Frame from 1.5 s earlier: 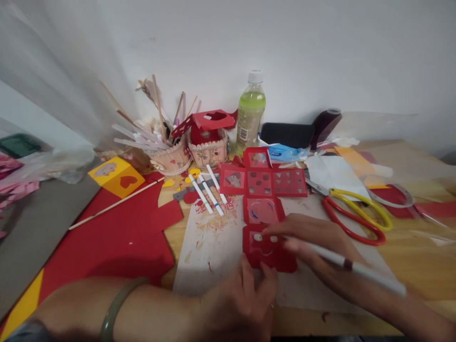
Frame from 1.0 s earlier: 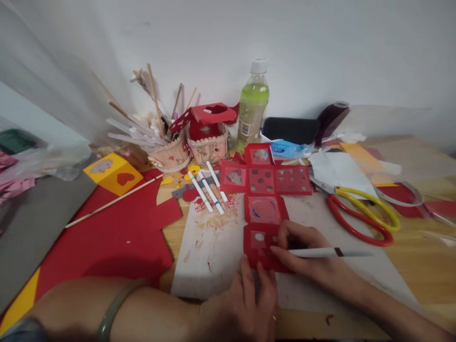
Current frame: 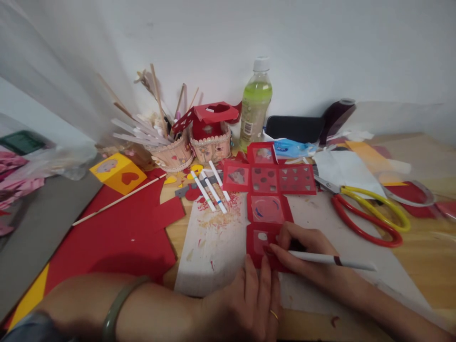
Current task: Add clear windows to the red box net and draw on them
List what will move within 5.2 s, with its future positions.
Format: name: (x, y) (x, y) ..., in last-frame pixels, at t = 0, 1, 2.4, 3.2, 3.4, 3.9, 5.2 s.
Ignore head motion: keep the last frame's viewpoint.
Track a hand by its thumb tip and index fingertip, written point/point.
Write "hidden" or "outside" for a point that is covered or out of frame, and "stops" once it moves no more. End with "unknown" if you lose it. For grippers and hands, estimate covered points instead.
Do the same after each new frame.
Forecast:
white marker with brown band: (324, 259) (329, 262) (331, 263) (333, 263) (334, 264) (337, 259) (336, 261)
right hand: (270, 244)/(289, 257) (273, 246)/(293, 258) (278, 245)/(296, 259) (280, 247)/(297, 261) (282, 245)/(299, 259) (283, 243)/(301, 257) (284, 244)/(303, 257)

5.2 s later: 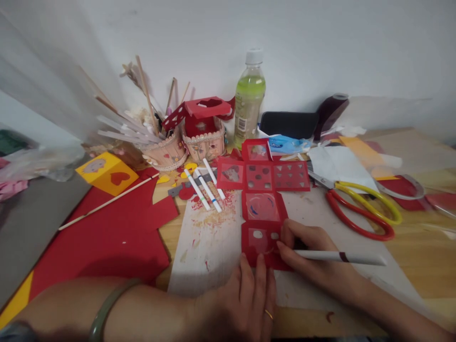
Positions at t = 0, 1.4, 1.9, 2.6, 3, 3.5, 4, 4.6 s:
white marker with brown band: (331, 256) (333, 254) (323, 258) (321, 256) (323, 257) (328, 257) (336, 248) (334, 253)
right hand: (279, 241)/(298, 254) (279, 237)/(296, 251) (267, 244)/(284, 256) (269, 245)/(289, 256) (272, 245)/(290, 256) (272, 245)/(291, 257) (278, 238)/(298, 251) (280, 236)/(299, 249)

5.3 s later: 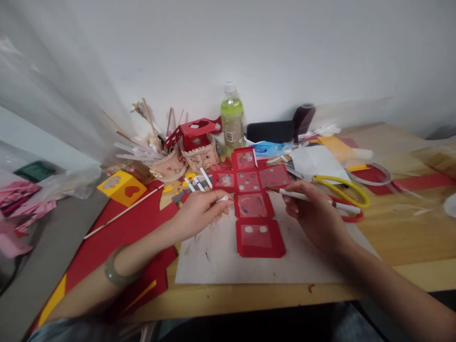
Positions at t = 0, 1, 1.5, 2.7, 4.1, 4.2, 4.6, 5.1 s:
white marker with brown band: (321, 201) (301, 213) (285, 227) hidden (280, 183) stops
white marker cap: (223, 199) (236, 219) (241, 229) hidden (244, 195) stops
left hand: (228, 201)/(228, 209) (244, 225)/(240, 218) (250, 235)/(244, 233) (244, 188)/(244, 189) (247, 210)/(246, 208) stops
right hand: (295, 184)/(293, 194) (284, 202)/(291, 218) (264, 227)/(277, 235) unknown

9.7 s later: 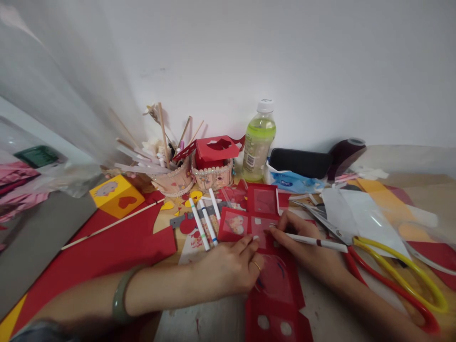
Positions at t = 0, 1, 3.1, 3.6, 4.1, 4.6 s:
white marker with brown band: (311, 240) (314, 241) hidden (377, 242) (368, 258) (355, 261)
white marker cap: (255, 237) (255, 238) (212, 200) hidden hidden hidden
left hand: (255, 261)/(254, 259) (255, 263)/(254, 257) (216, 202)/(219, 204) (275, 244)/(278, 241) (286, 274)/(290, 265) (290, 274)/(295, 265)

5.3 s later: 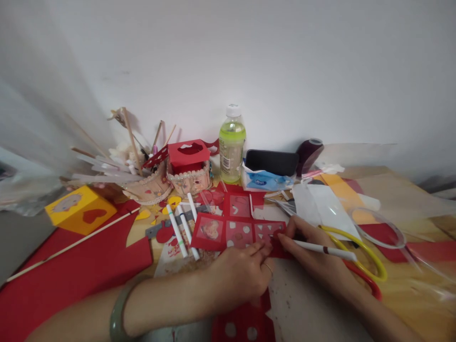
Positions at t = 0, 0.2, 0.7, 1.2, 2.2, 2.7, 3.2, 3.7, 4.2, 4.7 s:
white marker with brown band: (318, 248) (318, 248) (318, 248) (319, 249) (320, 252) (318, 251) (320, 251) (320, 249) (332, 245) (361, 248)
right hand: (280, 234)/(292, 244) (279, 234)/(291, 244) (280, 233)/(292, 241) (282, 234)/(293, 242) (281, 236)/(292, 244) (280, 234)/(292, 244) (280, 234)/(292, 244) (281, 233)/(293, 243) (286, 230)/(300, 241) (305, 218)/(320, 237)

